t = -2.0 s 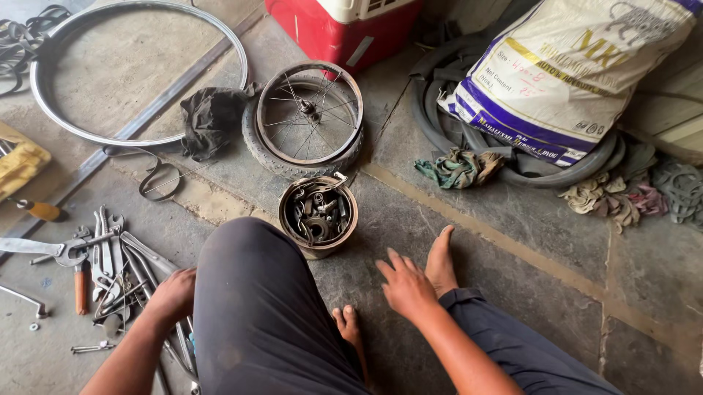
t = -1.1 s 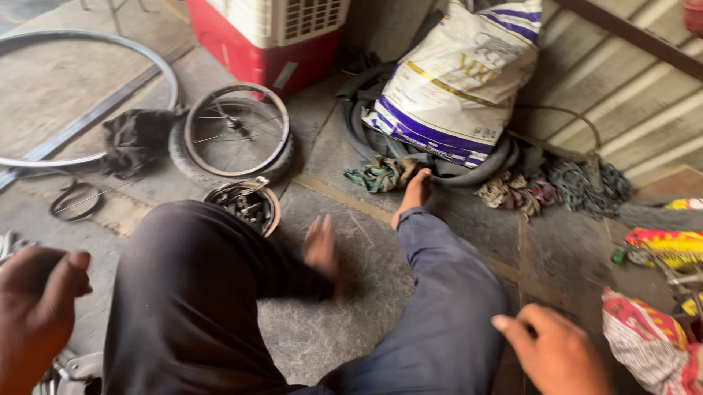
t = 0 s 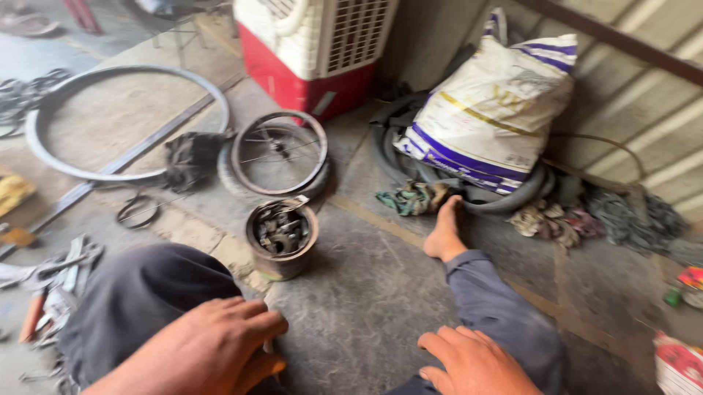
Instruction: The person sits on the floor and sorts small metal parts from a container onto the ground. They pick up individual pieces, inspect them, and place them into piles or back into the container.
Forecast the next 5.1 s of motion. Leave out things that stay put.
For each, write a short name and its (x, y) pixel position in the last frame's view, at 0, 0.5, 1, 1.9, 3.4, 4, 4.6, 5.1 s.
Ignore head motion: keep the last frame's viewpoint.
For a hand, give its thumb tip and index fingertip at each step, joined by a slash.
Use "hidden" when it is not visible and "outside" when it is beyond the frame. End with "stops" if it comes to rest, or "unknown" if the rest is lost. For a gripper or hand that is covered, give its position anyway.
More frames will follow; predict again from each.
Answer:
metal brake caliper assembly: hidden hidden (240, 192) (240, 192) (307, 208) (342, 256) (339, 250) (339, 250)
small round sprocket: hidden hidden hidden (264, 229) (264, 229) (264, 229) (268, 233) (361, 261)
left hand: (263, 372)/(264, 346) (296, 329)/(298, 301) (240, 249)/(230, 242) (251, 232)/(250, 236) (294, 240)/(294, 231) (287, 298)/(287, 291) (284, 292)/(282, 287) (280, 289)/(275, 284)
right hand: (426, 377)/(422, 344) (317, 255)/(317, 237) (282, 208)/(269, 195) (337, 231)/(337, 223) (336, 213)/(332, 204) (364, 257)/(366, 249) (275, 226)/(268, 218) (356, 252)/(364, 245)

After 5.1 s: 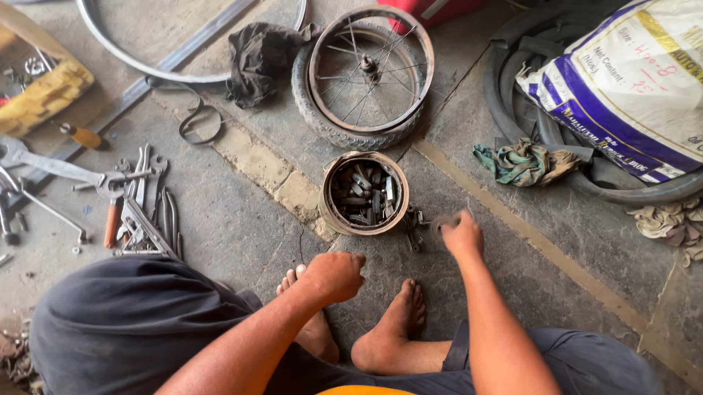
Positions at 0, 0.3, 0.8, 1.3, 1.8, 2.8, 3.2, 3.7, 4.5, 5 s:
rusty metal can with green band: (365, 194) (365, 194) (365, 194) (365, 194) (365, 194) (377, 203) (395, 194) (401, 197) (467, 215) (505, 211)
small round sprocket: (442, 228) (436, 232) (449, 241) stops
left hand: (361, 280)/(354, 268) (357, 278)/(347, 265) (360, 279)/(349, 270) (362, 277)/(351, 266) (340, 254)/(332, 248) (324, 187)/(329, 211) (339, 173)/(337, 177) (349, 162)/(351, 167) (443, 211)/(431, 174) (481, 209)/(474, 164)
right hand: (444, 226)/(456, 219) (444, 225)/(455, 210) (376, 208)/(378, 211) (436, 196)/(441, 200) (447, 226)/(455, 221) (400, 193)/(401, 201) (445, 185)/(445, 182) (456, 196)/(449, 197) (507, 218)/(484, 208) (538, 217)/(504, 211)

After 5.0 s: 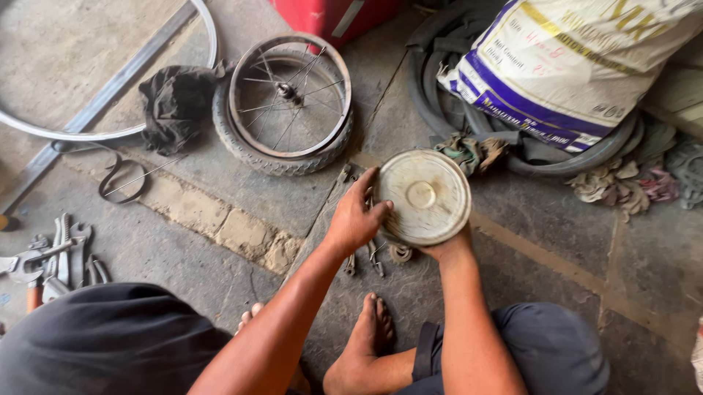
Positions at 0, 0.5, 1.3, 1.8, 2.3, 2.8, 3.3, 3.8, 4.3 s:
rusty metal can with green band: (420, 200) (436, 199) (433, 204) (433, 201) (426, 211) (438, 200) (444, 199) (463, 204) (419, 203)
left hand: (392, 204)/(377, 165) (408, 212)/(395, 167) (406, 214)/(396, 165) (401, 212)/(396, 166) (401, 215)/(395, 168) (412, 208)/(406, 155) (415, 213)/(408, 159) (427, 231)/(413, 170) (381, 242)/(357, 181)
right hand: (455, 198)/(429, 199) (461, 204)/(428, 207) (457, 210)/(430, 213) (449, 214)/(424, 217) (451, 220)/(423, 226) (458, 210)/(429, 218) (464, 211)/(438, 214) (487, 211)/(457, 211) (464, 210)/(450, 201)

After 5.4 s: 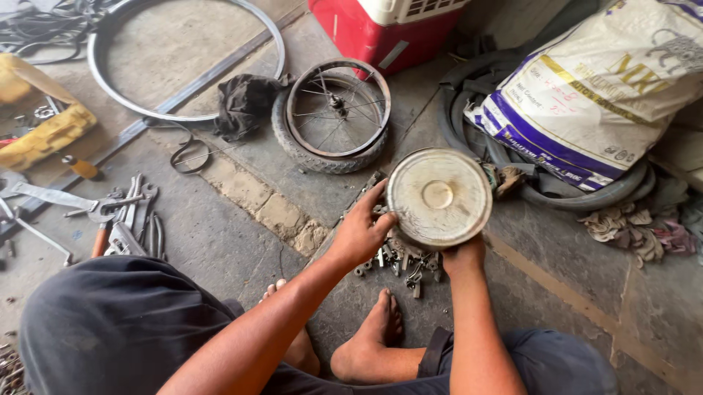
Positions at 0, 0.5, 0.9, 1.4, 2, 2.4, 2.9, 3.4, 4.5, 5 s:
rusty metal can with green band: (437, 201) (345, 201) (293, 233) (305, 250) (305, 249) (315, 248) (329, 227) (331, 211) (396, 190) (292, 189)
left hand: (388, 216)/(379, 181) (273, 199)/(265, 182) (259, 244)/(239, 231) (273, 268)/(256, 233) (275, 269)/(264, 235) (286, 269)/(270, 238) (298, 253)/(280, 213) (314, 247)/(304, 228) (377, 226)/(344, 192) (304, 225)/(287, 211)
right hand: (473, 214)/(459, 201) (362, 220)/(369, 205) (294, 272)/(285, 266) (317, 289)/(310, 284) (350, 254)/(348, 229) (343, 264)/(355, 232) (366, 250)/(374, 216) (374, 233)/(383, 204) (401, 212)/(384, 205) (417, 210)/(393, 208)

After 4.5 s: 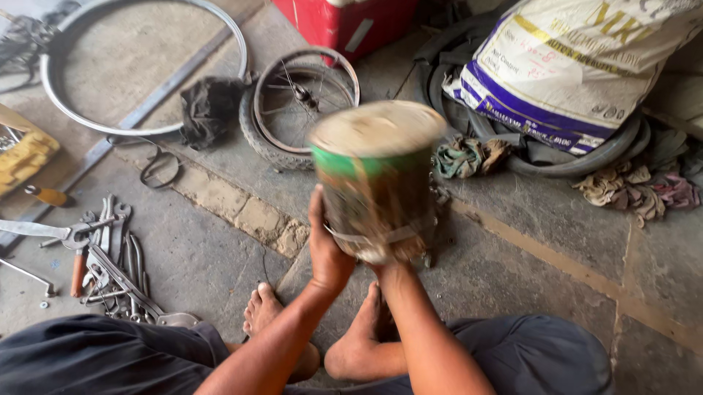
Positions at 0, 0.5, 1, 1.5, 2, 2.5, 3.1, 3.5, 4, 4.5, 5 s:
rusty metal can with green band: (377, 179) (270, 192) (292, 175) (382, 188) (402, 191) (375, 181) (304, 190) (320, 210) (281, 180) (397, 188) (381, 177)
left hand: (359, 222)/(319, 190) (288, 228)/(269, 215) (304, 223)/(271, 207) (334, 216)/(312, 179) (335, 214)/(306, 178) (310, 200)/(306, 178) (280, 224)/(250, 200) (277, 235)/(259, 209) (272, 224)/(241, 206) (322, 234)/(323, 188) (317, 197)/(328, 185)
right hand: (387, 200)/(368, 195) (404, 195)/(380, 196) (425, 180)/(423, 181) (433, 188)/(412, 180) (447, 176)/(448, 160) (496, 182)/(463, 165) (409, 201)/(417, 187) (397, 214)/(407, 194) (394, 214)/(402, 192) (437, 171)/(421, 161) (445, 160)/(417, 150)

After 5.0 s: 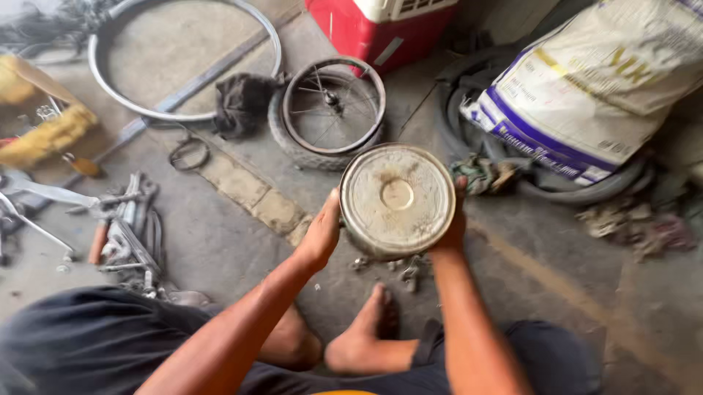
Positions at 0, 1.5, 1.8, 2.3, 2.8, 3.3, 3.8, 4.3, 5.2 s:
rusty metal can with green band: (397, 202) (207, 183) stops
small metal bolt: hidden hidden hidden (279, 185) (308, 169) (446, 238) (464, 242) hidden hidden
left hand: (339, 212)/(348, 203) (167, 238)/(154, 244) (224, 284)/(182, 247) (228, 282)/(187, 245) (255, 297)/(252, 298) (336, 342)/(311, 340) (339, 394)/(317, 389) (323, 334)/(320, 328) outside
right hand: (457, 192)/(432, 181) (269, 217)/(274, 210) (284, 189)/(280, 178) (276, 188)/(278, 178) (308, 178)/(329, 140) (460, 246)/(450, 209) (473, 250)/(455, 220) (319, 255)/(320, 242) (165, 343)/(158, 325)

